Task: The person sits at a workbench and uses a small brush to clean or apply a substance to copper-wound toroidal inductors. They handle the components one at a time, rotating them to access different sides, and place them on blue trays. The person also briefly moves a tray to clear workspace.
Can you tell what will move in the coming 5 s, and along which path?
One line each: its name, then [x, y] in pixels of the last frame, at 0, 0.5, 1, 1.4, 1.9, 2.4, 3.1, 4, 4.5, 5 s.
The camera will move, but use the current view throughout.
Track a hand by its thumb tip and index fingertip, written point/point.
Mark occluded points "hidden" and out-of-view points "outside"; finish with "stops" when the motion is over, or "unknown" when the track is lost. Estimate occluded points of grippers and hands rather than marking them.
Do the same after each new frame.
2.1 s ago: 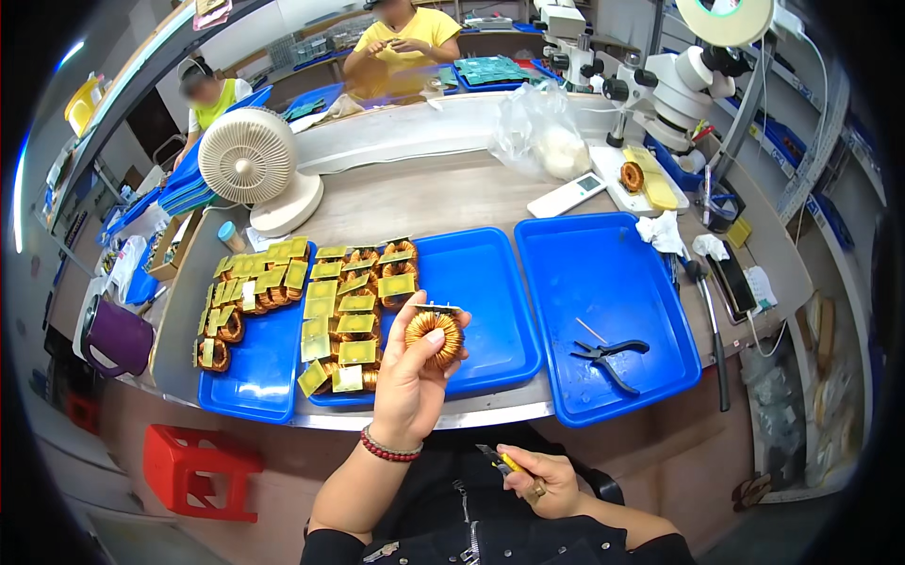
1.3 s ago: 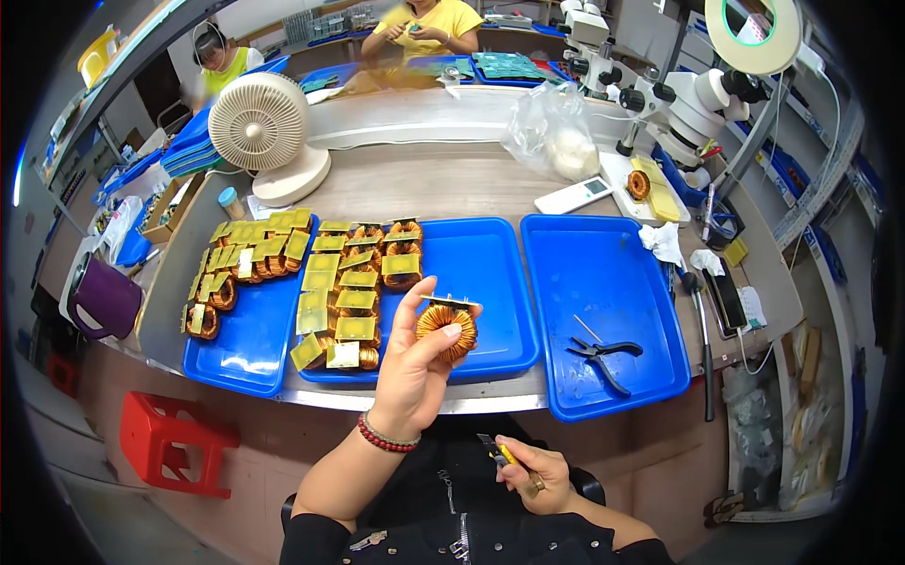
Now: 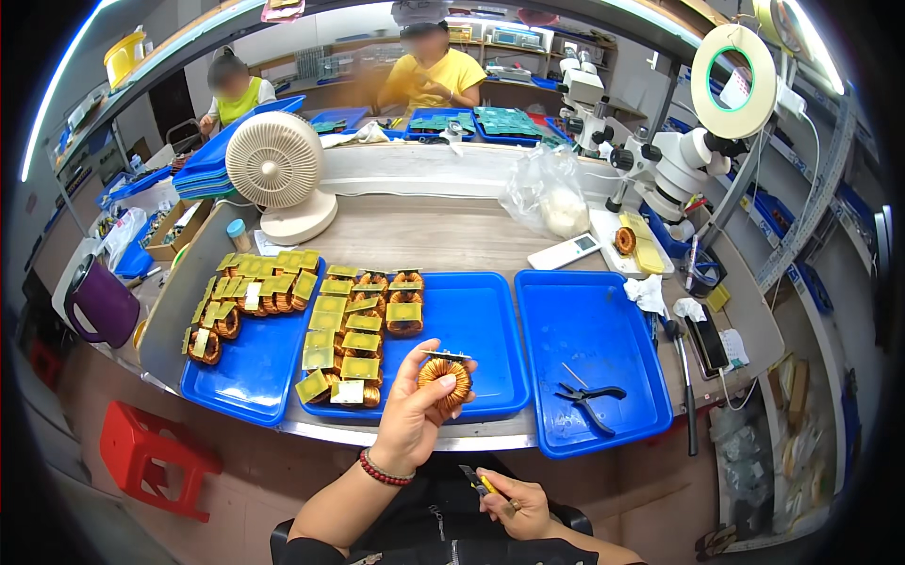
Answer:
copper toroidal inductor with yellow base: [444, 381] [448, 380] [448, 380] [449, 381] [449, 381] [448, 386] [435, 415] [429, 425] [423, 432] [430, 434]
yellow utility knife: [485, 483] [485, 481] [483, 480] [482, 481] [481, 481] [479, 480] [587, 403] [655, 349] [587, 352] [567, 362]
small wooden brush: [511, 507] [510, 505] [510, 503] [509, 504] [507, 504] [507, 503] [578, 395] [649, 338] [580, 341] [557, 355]
dark-handled needle-nose pliers: [585, 398] [585, 398] [585, 398] [585, 398] [585, 398] [585, 398] [585, 395] [669, 335] [662, 365] [662, 365]
left hand: [449, 377]/[438, 342] [453, 374]/[442, 340] [454, 375]/[443, 342] [453, 377]/[443, 343] [453, 378]/[441, 341] [453, 381]/[442, 348] [437, 415]/[431, 378] [432, 426]/[425, 388] [427, 433]/[421, 395] [433, 436]/[426, 397]
right hand: [486, 496]/[478, 468] [486, 493]/[478, 466] [484, 493]/[477, 465] [482, 494]/[475, 466] [481, 493]/[474, 466] [480, 494]/[473, 467] [580, 408]/[591, 400] [643, 362]/[653, 357] [587, 372]/[591, 364] [574, 388]/[580, 374]

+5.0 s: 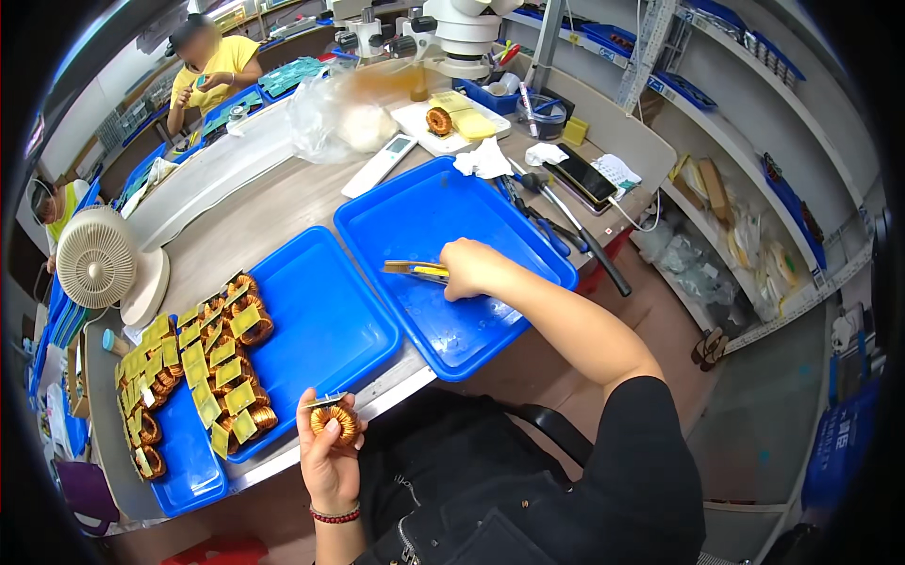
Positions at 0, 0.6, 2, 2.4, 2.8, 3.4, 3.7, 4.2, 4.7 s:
copper toroidal inductor with yellow base: [334, 421] [344, 421] [354, 486] [353, 485] [248, 465] [167, 410] [158, 360] [170, 248] [192, 228]
blue plastic tray: [452, 263] [452, 263] [767, 330] [589, 406] [595, 192] [245, 202] [231, 232] [204, 234] [248, 228]
yellow utility knife: [433, 271] [552, 202] [848, 247] [681, 348] [829, 89] [275, 70] [247, 127] [180, 215] [190, 205]
small wooden brush: [419, 270] [541, 206] [843, 226] [674, 340] [486, 177] [273, 63] [242, 121] [179, 203] [183, 204]
left hand: [334, 423]/[310, 388] [347, 423]/[323, 386] [348, 498]/[328, 430] [356, 497]/[329, 436] [265, 473]/[221, 420] [159, 409]/[149, 383] [155, 352]/[142, 337] [189, 274]/[162, 244] [222, 307]/[212, 289]
right hand: [454, 292]/[455, 275] [551, 220]/[558, 209] [849, 255]/[852, 237] [683, 365]/[678, 344] [783, 43]/[775, 17] [265, 98]/[280, 88] [237, 158]/[245, 150] [168, 246]/[175, 230] [186, 234]/[191, 225]

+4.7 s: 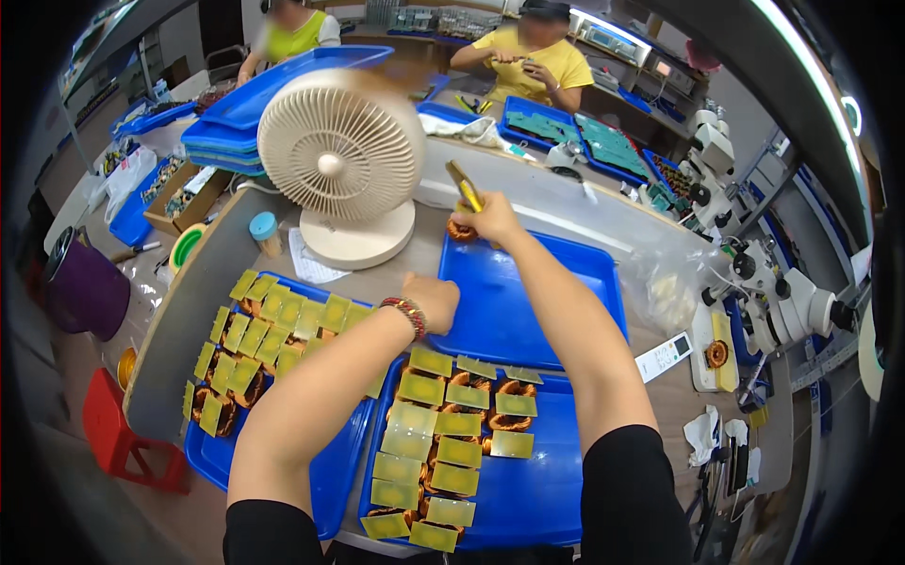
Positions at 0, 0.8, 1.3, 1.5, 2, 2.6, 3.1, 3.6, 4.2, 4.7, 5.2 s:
copper toroidal inductor with yellow base: [364, 378] [364, 378] [363, 389] [332, 405] outside outside outside outside outside outside outside
blue plastic tray: [526, 297] [543, 308] stops
yellow utility knife: [470, 195] [581, 248] [631, 460] [636, 480] stops
small wooden brush: [464, 186] [585, 236] [641, 458] [651, 480] outside outside outside outside outside outside outside
left hand: [433, 336]/[431, 303] [365, 335]/[380, 294] [348, 390]/[367, 354] [339, 411]/[325, 372] outside outside outside/[481, 564] outside outside outside outside
right hand: [444, 219]/[453, 213] [564, 266]/[577, 264] [634, 470]/[651, 451] [643, 486]/[663, 467] outside outside outside outside outside outside outside

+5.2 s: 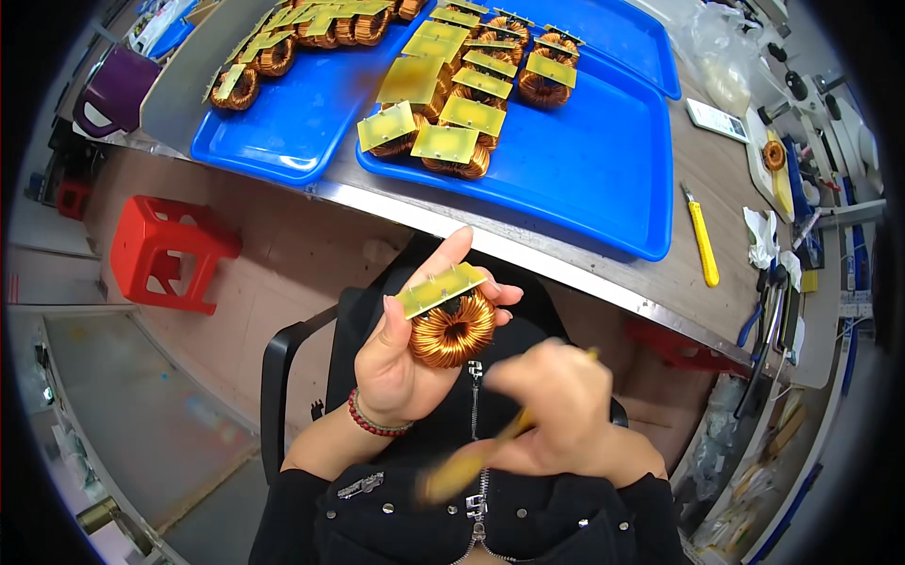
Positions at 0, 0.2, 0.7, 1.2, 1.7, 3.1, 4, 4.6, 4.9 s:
copper toroidal inductor with yellow base: [450, 319] [446, 318] [455, 326] [455, 330] [476, 335] [468, 324] [467, 314] [460, 315] [480, 310]
small wooden brush: [506, 434] [540, 352] [591, 277] [624, 295] [558, 307] [542, 325] [605, 267] [566, 294] [517, 338]
left hand: [371, 295]/[465, 236] [372, 305]/[456, 233] [389, 279]/[480, 251] [386, 285]/[478, 249] [441, 295]/[479, 246] [431, 280]/[497, 269] [418, 272]/[487, 246] [418, 268]/[477, 248] [444, 267]/[505, 288]
right hand: [462, 436]/[499, 373] [528, 362]/[551, 347] [578, 301]/[591, 290] [619, 300]/[632, 290] [566, 317]/[583, 300] [553, 323]/[567, 312] [601, 289]/[615, 276] [576, 306]/[589, 292] [489, 373]/[525, 264]

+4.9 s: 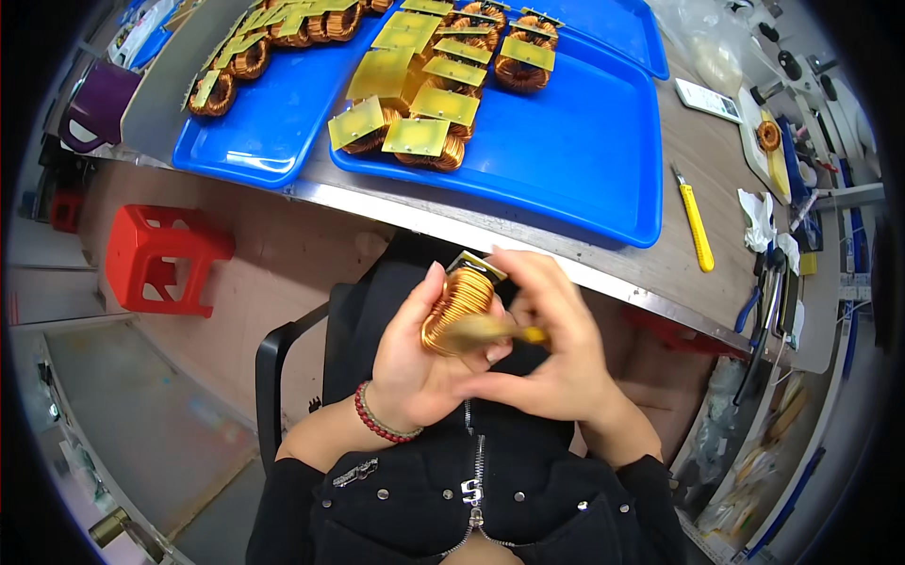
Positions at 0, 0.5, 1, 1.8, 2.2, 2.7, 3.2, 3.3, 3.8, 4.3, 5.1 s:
copper toroidal inductor with yellow base: [460, 305] [469, 309] [457, 307] [523, 98] [520, 90] [507, 142] stops
copper toroidal inductor with yellow base: hidden [342, 18] [342, 18] [342, 18] [348, 16] [364, 222] [448, 345] [455, 345] [452, 321] [465, 336] [422, 316]
small wooden brush: [498, 333] [533, 284] [535, 268] [548, 86] [547, 80] [471, 253] [553, 362] [535, 383] [496, 421] [562, 374] [536, 285]
left hand: [422, 263]/[483, 282] [490, 343]/[436, 273] [464, 332]/[441, 284] [349, 25]/outside [358, 27]/[365, 4] [380, 242]/[292, 121] [455, 363]/[364, 190] [459, 359]/[380, 199] [465, 372]/[435, 245] [407, 344]/[425, 252] [359, 297]/[426, 245]
right hand: [471, 370]/[503, 257] [486, 332]/[459, 262] [531, 297]/[533, 242] [527, 112]/[548, 95] [523, 108]/[564, 82] [508, 217]/[541, 212] [473, 414]/[490, 284] [459, 409]/[475, 289] [456, 358]/[478, 327] [466, 374]/[501, 295] [541, 303]/[553, 311]

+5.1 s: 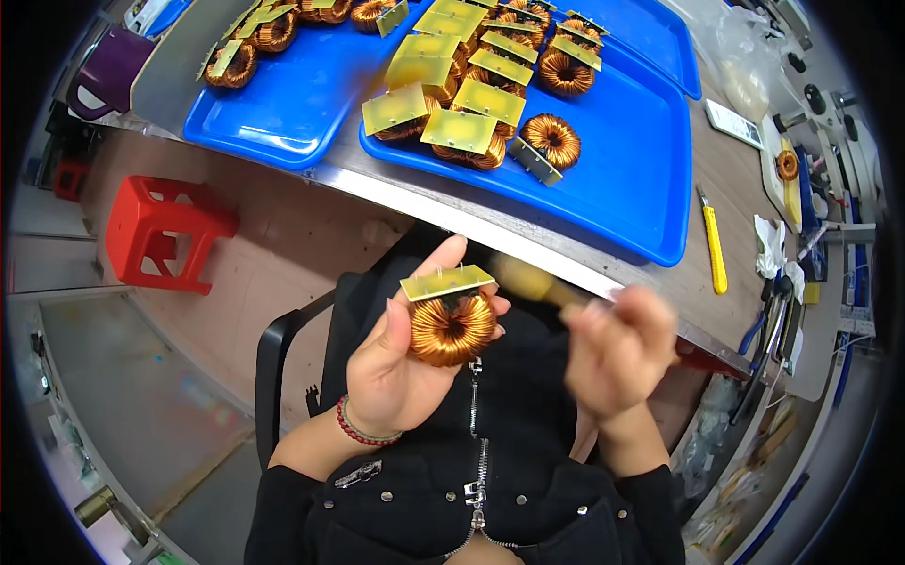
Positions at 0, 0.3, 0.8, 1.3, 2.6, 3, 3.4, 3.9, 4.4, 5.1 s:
copper toroidal inductor with yellow base: [450, 318] [447, 309] [455, 313] [513, 323] [533, 356] [532, 355] [529, 353] [497, 315] [497, 306] [510, 310]
small wooden brush: [568, 297] [529, 380] [603, 321] [760, 327] [666, 389] [670, 388] [667, 389] [742, 307] [595, 338] [522, 402]
dark-handled needle-nose pliers: [762, 318] [762, 318] [762, 318] [758, 333] [644, 358] [654, 356] [657, 358] [742, 312] [748, 304] [748, 304]
left hand: [389, 294]/[459, 244] [387, 302]/[449, 238] [396, 298]/[447, 234] [513, 346]/[541, 231] [515, 370]/[597, 260] [515, 375]/[586, 242] [515, 368]/[583, 242] [465, 271]/[531, 259] [452, 303]/[507, 239] [482, 332]/[508, 236]
right hand: [570, 315]/[585, 325] [520, 380]/[541, 379] [597, 330]/[619, 332] [750, 327]/[766, 335] [671, 351]/[671, 333] [673, 348]/[673, 329] [673, 353]/[671, 332] [727, 314]/[752, 305] [587, 339]/[603, 324] [486, 438]/[498, 429]

